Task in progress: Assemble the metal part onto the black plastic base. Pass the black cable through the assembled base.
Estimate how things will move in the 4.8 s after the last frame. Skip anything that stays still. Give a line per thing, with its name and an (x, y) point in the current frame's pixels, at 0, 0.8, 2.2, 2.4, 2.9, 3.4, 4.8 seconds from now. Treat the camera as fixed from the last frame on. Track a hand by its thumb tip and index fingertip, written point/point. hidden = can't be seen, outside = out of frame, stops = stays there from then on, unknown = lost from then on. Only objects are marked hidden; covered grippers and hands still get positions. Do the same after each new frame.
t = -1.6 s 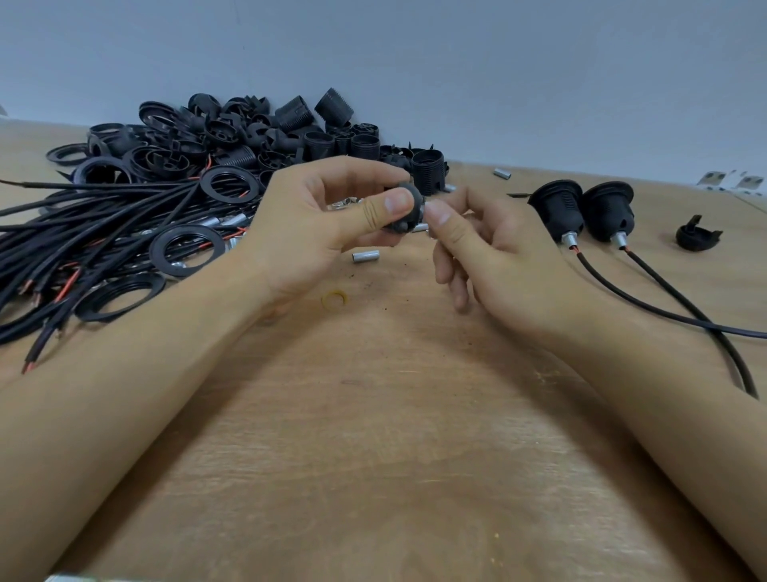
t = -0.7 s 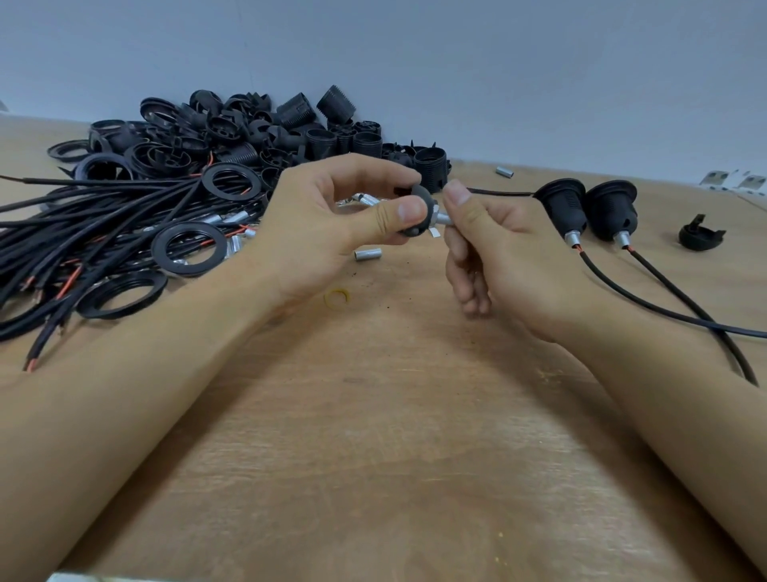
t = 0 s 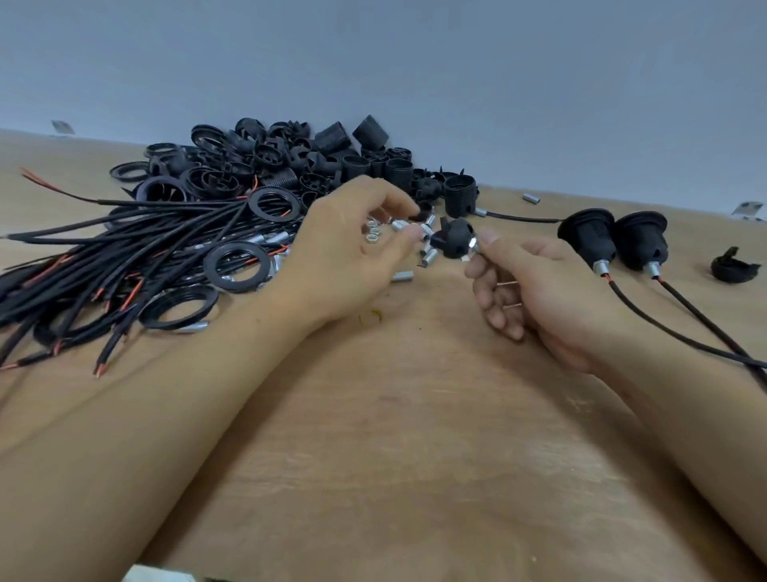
black plastic base cap: (454, 238) (442, 266) (514, 190) (508, 192) (510, 192) stops
threaded metal tube: (472, 245) (460, 260) (530, 205) (524, 207) (524, 206) hidden hidden
black cable with red wire: hidden hidden (421, 306) (394, 292) (372, 107) (412, 150) (427, 176)
left hand: (418, 225)/(415, 213) (226, 223)/(212, 212) (443, 246)/(399, 276) (366, 211)/(317, 239) (341, 149)/(349, 142) (366, 137)/(371, 126) (385, 170)/(392, 166)
right hand: (475, 230)/(472, 274) (464, 243)/(457, 288) (525, 208)/(506, 225) (522, 210)/(502, 228) (522, 210)/(503, 226) (521, 211)/(513, 222) (519, 217)/(505, 235)

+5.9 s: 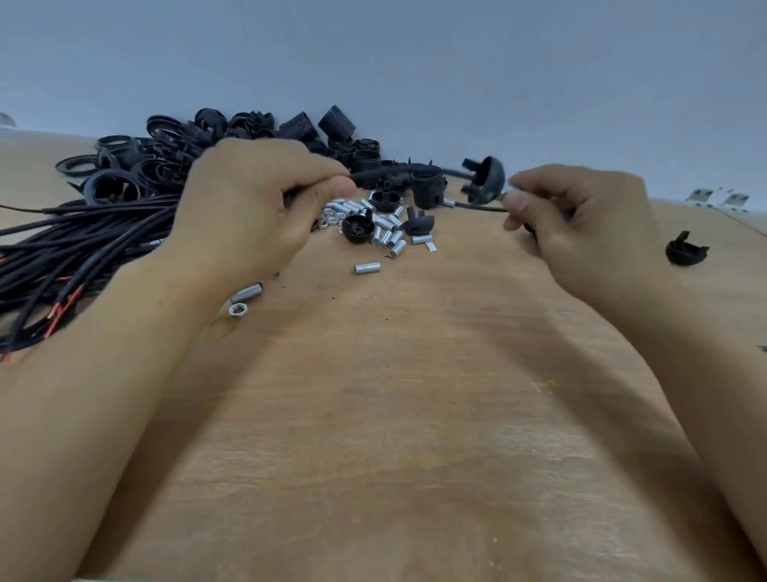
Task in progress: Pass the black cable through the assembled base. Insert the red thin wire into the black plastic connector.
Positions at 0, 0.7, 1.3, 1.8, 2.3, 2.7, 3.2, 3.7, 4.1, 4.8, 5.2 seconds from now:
black plastic base cap: (485, 180) (465, 268) (468, 304) (466, 306) (472, 302) (473, 294) (485, 286) hidden hidden (452, 306) (459, 307)
black cable with red wire: (401, 169) (432, 257) (412, 233) (413, 244) (457, 268) (433, 205) (456, 200) (478, 230) (477, 234) (464, 264) (461, 251)
black threaded socket shell: hidden hidden hidden hidden (341, 100) (395, 263) (399, 244) (395, 248) (402, 255) (400, 263) (401, 255)
left hand: (346, 171)/(349, 182) (419, 257)/(413, 261) (271, 193)/(269, 180) (337, 156)/(335, 146) (334, 90)/(339, 55) (428, 234)/(441, 246) (412, 217)/(442, 226) (407, 204)/(411, 237) (408, 212)/(410, 239) (406, 214)/(402, 254) (404, 208)/(413, 245)
right hand: (513, 187)/(498, 198) (398, 265)/(400, 251) (428, 232)/(408, 232) (423, 245)/(413, 249) (431, 223)/(428, 236) (444, 209)/(443, 225) (438, 207)/(439, 216) (435, 213)/(436, 225) (431, 218)/(433, 230) (413, 241)/(421, 249) (415, 232)/(426, 243)

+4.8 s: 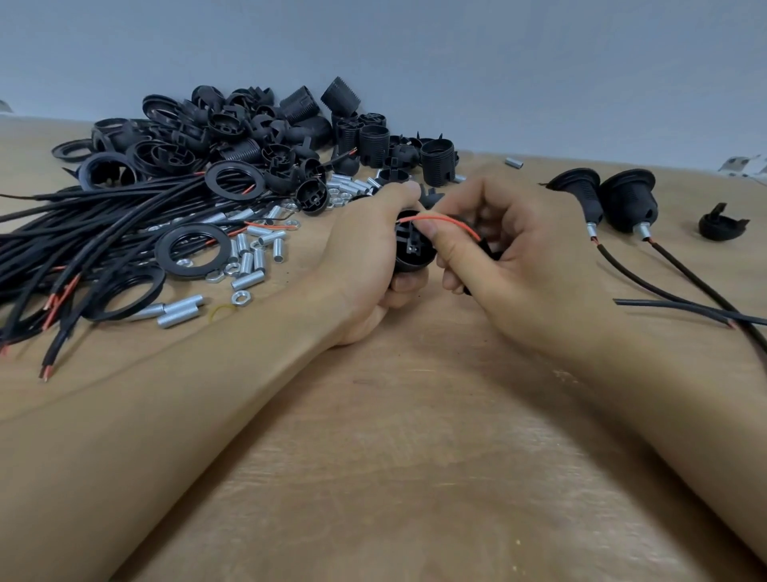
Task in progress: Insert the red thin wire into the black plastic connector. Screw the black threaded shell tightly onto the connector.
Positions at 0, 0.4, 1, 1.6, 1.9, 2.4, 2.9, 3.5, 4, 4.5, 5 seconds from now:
black plastic base cap: (469, 289) (475, 291) (490, 284) (480, 289) (479, 297) (480, 311) (473, 321) (469, 322) (486, 315) (491, 296) (459, 225)
black cable with red wire: (482, 244) (478, 228) (463, 195) (414, 217) (414, 215) (416, 220) (418, 232) (675, 319) (421, 231) (468, 270) (690, 282)
black threaded socket shell: (411, 244) (412, 235) (407, 223) (403, 214) (402, 215) (407, 218) (407, 221) (408, 227) (403, 221) (400, 218) (401, 206)
left hand: (416, 191)/(412, 234) (414, 184)/(425, 224) (410, 191)/(410, 210) (416, 166)/(408, 206) (417, 167)/(406, 207) (421, 170)/(407, 210) (408, 178)/(395, 212) (393, 188)/(387, 210) (395, 180)/(386, 209) (387, 179)/(372, 206) (386, 140)/(381, 194)
right hand: (425, 219)/(433, 228) (427, 209)/(439, 221) (434, 192)/(440, 176) (431, 198)/(426, 204) (427, 212)/(425, 219) (427, 221)/(442, 226) (426, 230)/(439, 237) (424, 238)/(432, 244) (416, 237)/(415, 205) (492, 323)/(466, 288) (438, 246)/(435, 219)

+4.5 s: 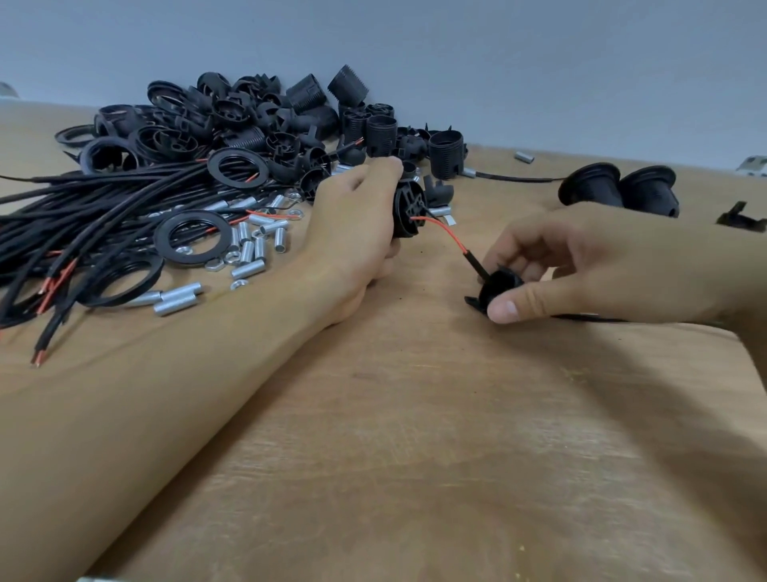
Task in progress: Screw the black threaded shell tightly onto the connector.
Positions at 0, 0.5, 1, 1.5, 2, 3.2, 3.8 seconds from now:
black plastic base cap: (499, 292) (467, 217) (473, 184) (451, 217) (461, 230) (449, 222) (475, 183)
threaded metal tube: hidden hidden hidden (480, 237) (491, 248) (478, 235) (501, 211)
black cable with red wire: (476, 264) (713, 280) (704, 270) (696, 300) (735, 310) (697, 288) (694, 276)
black threaded socket shell: (406, 209) (407, 196) (431, 182) (418, 214) (420, 228) (420, 216) (430, 161)
left hand: (394, 169)/(377, 196) (393, 127)/(387, 183) (422, 139)/(443, 155) (395, 156)/(414, 169) (403, 175)/(433, 211) (396, 161)/(427, 193) (315, 125)/(310, 114)
right hand: (500, 319)/(473, 283) (445, 237)/(443, 211) (444, 195)/(450, 169) (409, 247)/(443, 252) (420, 261)/(453, 265) (411, 246)/(417, 202) (453, 178)/(455, 213)

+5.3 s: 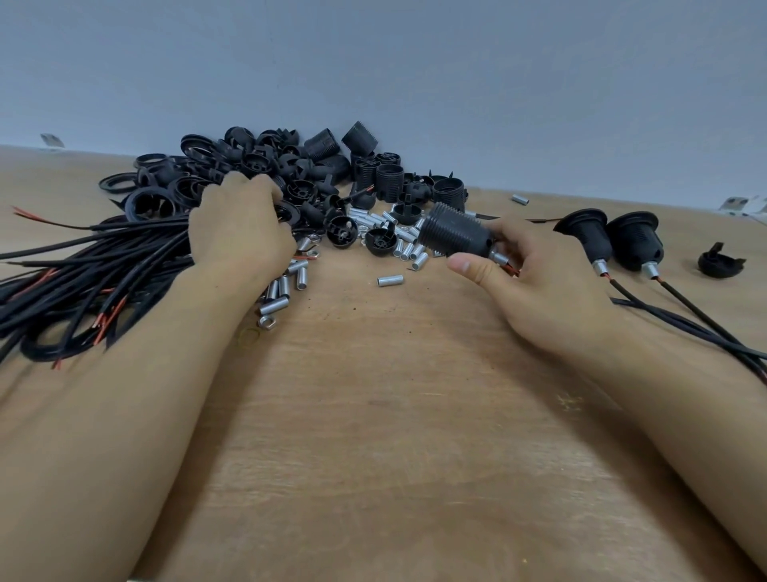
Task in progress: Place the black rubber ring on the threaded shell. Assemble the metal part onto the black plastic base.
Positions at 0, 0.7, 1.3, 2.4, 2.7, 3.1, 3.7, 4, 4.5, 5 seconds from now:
black plastic base cap: (477, 240) (485, 236) (480, 252) (485, 244) (641, 143) (631, 201) (576, 205) stops
threaded metal tube: (499, 257) (507, 251) (509, 267) (511, 259) (651, 164) (618, 182) (575, 205) stops
black cable with red wire: (659, 313) (669, 313) (694, 321) (688, 319) outside outside (653, 301) stops
black threaded socket shell: (445, 229) (452, 226) (447, 243) (453, 236) (630, 123) (624, 197) (581, 204) stops
black ring: (285, 214) (430, 222) (427, 234) (435, 230) (628, 110) (621, 192) (582, 194) stops
threaded metal tube: (389, 280) (389, 280) (389, 280) (389, 280) (389, 280) (389, 280) (421, 278) (436, 277) (461, 276) (458, 259)
left hand: (281, 220)/(279, 201) (425, 216)/(424, 228) (415, 261)/(439, 209) (298, 119)/(366, 146) (358, 157)/(383, 182) (358, 183)/(377, 187) (402, 271)/(408, 267) (350, 239)/(365, 241) (302, 231)/(318, 239) (319, 230)/(327, 241)
right hand: (451, 253)/(461, 233) (457, 251)/(461, 229) (458, 264)/(456, 255) (456, 255)/(454, 248) (631, 152)/(651, 129) (625, 184)/(675, 171) (449, 273)/(418, 237) (459, 277)/(410, 243) (461, 272)/(441, 266) (455, 263)/(445, 256)

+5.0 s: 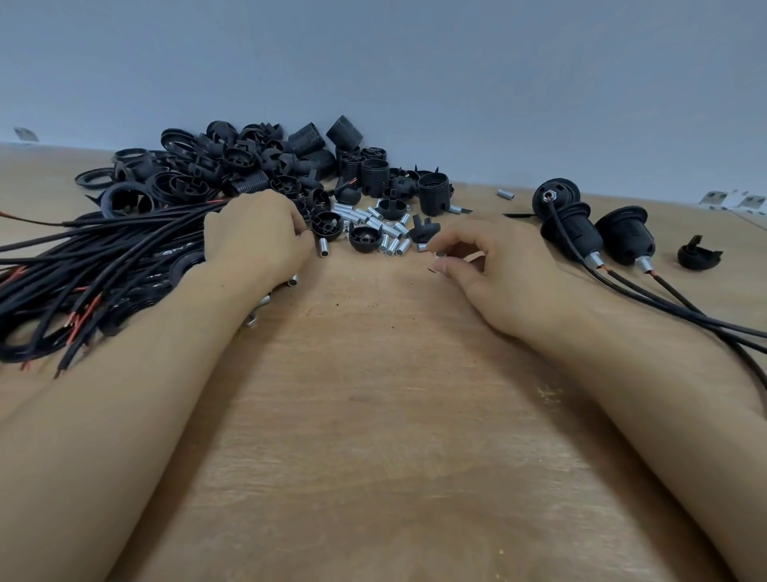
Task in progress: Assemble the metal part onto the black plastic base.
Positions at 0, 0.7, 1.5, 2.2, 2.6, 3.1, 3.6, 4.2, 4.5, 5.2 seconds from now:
threaded metal tube: (441, 253) (436, 224) (427, 236) (427, 246) (430, 244) (427, 249) (432, 243) (429, 242) (434, 238) (434, 229)
metal hex nut: hidden hidden (411, 236) (417, 246) (416, 243) (417, 248) (424, 241) (429, 242) (435, 238) (437, 228)
black plastic base cap: (364, 238) (364, 238) (364, 238) (364, 238) (364, 238) (364, 238) (364, 238) (364, 238) (364, 238) (409, 210)
left hand: (301, 225)/(310, 236) (343, 177)/(356, 165) (412, 225)/(420, 246) (414, 246)/(426, 238) (411, 241)/(426, 248) (393, 249)/(418, 217) (372, 264)/(410, 192) (371, 263)/(411, 194) (344, 221)/(357, 179) (402, 223)/(397, 215)
right hand: (438, 258)/(427, 250) (444, 227)/(441, 214) (436, 238)/(435, 232) (428, 239)/(433, 246) (435, 243)/(433, 239) (433, 246)/(434, 254) (437, 237)/(438, 247) (436, 239)/(437, 247) (441, 235)/(441, 243) (440, 233)/(440, 227)

